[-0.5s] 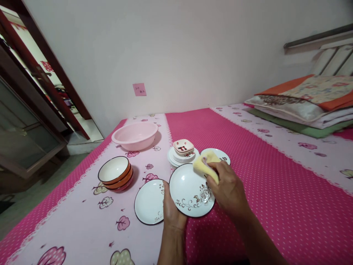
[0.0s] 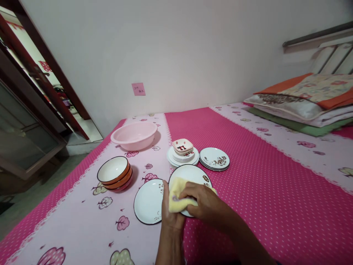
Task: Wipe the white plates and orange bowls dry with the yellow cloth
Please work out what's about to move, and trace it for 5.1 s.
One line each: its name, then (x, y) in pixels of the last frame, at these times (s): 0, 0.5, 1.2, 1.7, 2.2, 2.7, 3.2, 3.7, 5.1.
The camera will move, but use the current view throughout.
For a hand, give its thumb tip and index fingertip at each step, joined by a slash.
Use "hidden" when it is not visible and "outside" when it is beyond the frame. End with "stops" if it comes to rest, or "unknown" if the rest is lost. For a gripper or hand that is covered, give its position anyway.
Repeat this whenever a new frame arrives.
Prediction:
yellow cloth: (182, 195) (219, 181) (235, 184) (201, 190) (180, 183) (207, 186) (195, 180) (196, 205) (194, 196)
white floral plate with dark rim: (190, 188) (187, 188) (214, 194) (186, 183) (190, 181) (192, 188) (189, 194) (186, 191) (184, 187)
left hand: (168, 179)/(184, 177) (163, 180)/(173, 174) (202, 191)/(190, 178) (194, 190)/(185, 175) (194, 192)/(186, 178) (201, 195)/(194, 181) (178, 178)/(189, 175) (173, 178)/(183, 174) (168, 181)/(184, 175)
right hand: (191, 206)/(179, 205) (216, 169)/(215, 169) (218, 173)/(218, 170) (194, 176)/(191, 174) (184, 190)/(179, 184) (205, 171)/(204, 170) (193, 179)/(187, 172) (205, 210)/(194, 213) (202, 215)/(185, 215)

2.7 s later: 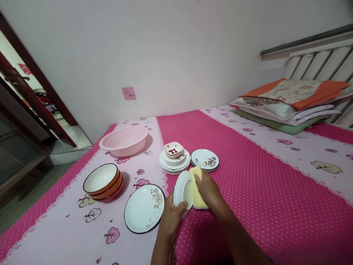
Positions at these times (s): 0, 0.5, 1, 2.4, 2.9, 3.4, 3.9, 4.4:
yellow cloth: (198, 188) (186, 184) (187, 208) (184, 200) (181, 193) (202, 198) (180, 193) (190, 190)
white floral plate with dark rim: (183, 192) (180, 198) (178, 195) (175, 192) (181, 194) (178, 190) (175, 186) (162, 187)
left hand: (191, 198)/(185, 185) (169, 183)/(180, 178) (164, 183)/(175, 178) (159, 186)/(175, 179) (162, 187)/(175, 177) (157, 188)/(169, 176) (157, 191)/(164, 190) (138, 190)/(150, 176)
right hand: (196, 174)/(195, 172) (183, 183)/(178, 176) (196, 213)/(185, 217) (193, 219)/(176, 220) (186, 203)/(170, 200) (201, 185)/(197, 178) (171, 209)/(159, 207) (199, 204)/(185, 209)

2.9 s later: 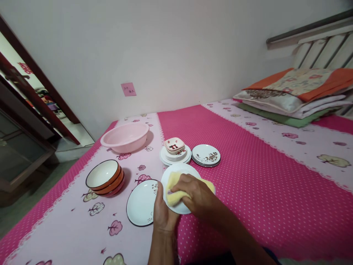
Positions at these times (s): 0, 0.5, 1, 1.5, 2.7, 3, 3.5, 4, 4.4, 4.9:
yellow cloth: (181, 188) (203, 192) (180, 188) (189, 185) (181, 186) (190, 172) (200, 189) (180, 186) (192, 194) (192, 172)
white floral plate with dark rim: (181, 188) (178, 186) (175, 181) (162, 183) (188, 182) (194, 199) (178, 188) (185, 191) (169, 186) (174, 189)
left hand: (162, 182)/(175, 173) (157, 183)/(169, 172) (157, 186)/(164, 185) (139, 185)/(150, 171) (163, 184)/(169, 178) (174, 184)/(188, 177) (156, 183)/(169, 172) (157, 185)/(170, 179) (149, 184)/(161, 172) (153, 184)/(163, 172)
right hand: (186, 198)/(170, 195) (201, 180)/(197, 174) (170, 203)/(159, 201) (198, 199)/(185, 204) (178, 205)/(161, 200) (190, 177)/(181, 165) (198, 174)/(196, 170) (179, 201)/(169, 202) (189, 208)/(179, 212) (199, 176)/(191, 172)

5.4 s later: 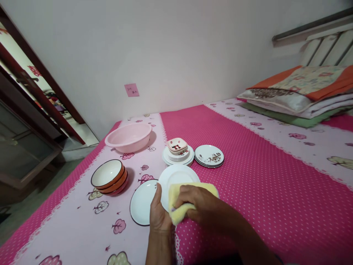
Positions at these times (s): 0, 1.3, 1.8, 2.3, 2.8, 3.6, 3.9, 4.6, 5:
yellow cloth: (186, 199) (219, 173) (208, 196) (206, 210) (212, 183) (207, 202) (197, 206) (206, 202) (206, 202)
white floral plate with dark rim: (179, 188) (207, 203) (204, 200) (204, 200) (207, 199) (191, 186) (178, 178) (176, 176) (187, 172)
left hand: (162, 183)/(176, 176) (200, 195)/(194, 182) (178, 184)/(188, 187) (177, 185)/(185, 186) (194, 190)/(190, 183) (186, 189)/(175, 176) (170, 184)/(158, 173) (165, 184)/(155, 172) (176, 180)/(168, 168)
right hand: (190, 212)/(176, 214) (220, 160)/(219, 161) (203, 182)/(200, 178) (205, 204)/(203, 206) (212, 173)/(207, 171) (198, 194)/(193, 190) (196, 213)/(191, 211) (193, 178)/(196, 184) (201, 171)/(201, 176)

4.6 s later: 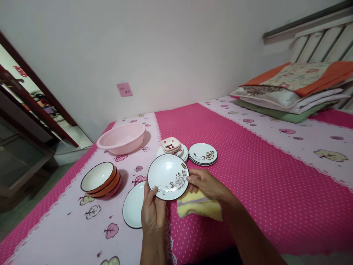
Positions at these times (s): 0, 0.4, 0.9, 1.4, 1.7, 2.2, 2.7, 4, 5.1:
yellow cloth: (200, 205) (200, 205) (200, 205) (200, 205) (200, 205) (200, 205) (200, 205) (200, 218) (210, 220)
white floral plate with dark rim: (168, 177) (180, 172) (209, 154) (207, 154) (207, 154) (203, 152) stops
white floral plate with dark rim: (138, 205) (138, 205) (138, 205) (138, 205) (138, 205) (138, 205) (138, 205) (138, 205) (151, 246)
left hand: (158, 185)/(148, 174) (168, 181)/(161, 168) (167, 181)/(170, 173) (170, 180)/(174, 174) (171, 180)/(174, 174) (172, 181)/(175, 175) (176, 181)/(178, 176) (138, 225)/(134, 234) (141, 264)/(137, 243)
right hand: (185, 178)/(188, 183) (194, 171)/(194, 175) (218, 160)/(219, 163) (214, 159)/(216, 162) (213, 161)/(217, 156) (213, 162)/(215, 153) (207, 167)/(205, 159) (192, 222)/(184, 214) (213, 217)/(203, 202)

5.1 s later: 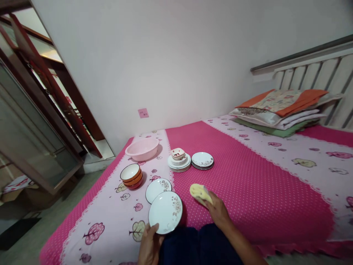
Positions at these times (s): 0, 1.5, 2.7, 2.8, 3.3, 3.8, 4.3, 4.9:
yellow cloth: (201, 194) (202, 190) (192, 190) (189, 190) (216, 192) (202, 203) (196, 188) (211, 207)
white floral plate with dark rim: (165, 213) (194, 203) stops
left hand: (159, 224)/(156, 215) (180, 199)/(187, 197) stops
right hand: (205, 198)/(200, 191) (197, 192)/(192, 191) (189, 195)/(181, 188) (189, 198)/(178, 193) (210, 204)/(208, 207) (197, 215)/(187, 208) (190, 193)/(186, 191) (200, 210)/(196, 210)

